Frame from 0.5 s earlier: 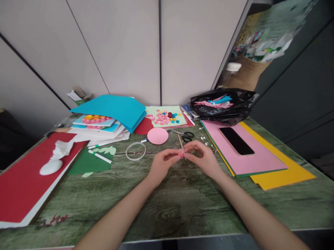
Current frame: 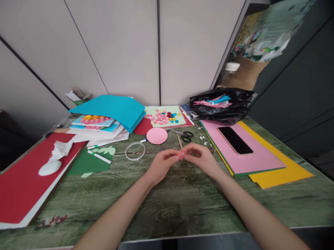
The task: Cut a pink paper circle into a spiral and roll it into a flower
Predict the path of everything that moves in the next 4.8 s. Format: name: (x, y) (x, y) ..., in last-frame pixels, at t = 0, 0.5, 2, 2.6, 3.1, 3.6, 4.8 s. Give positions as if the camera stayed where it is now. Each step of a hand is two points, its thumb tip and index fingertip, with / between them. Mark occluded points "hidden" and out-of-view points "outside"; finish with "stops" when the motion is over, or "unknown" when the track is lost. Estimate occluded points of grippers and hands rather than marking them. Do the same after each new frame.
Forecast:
left hand: (181, 157)/(182, 155) (178, 157)/(182, 156) (180, 160)/(183, 158) (184, 162)/(187, 159) stops

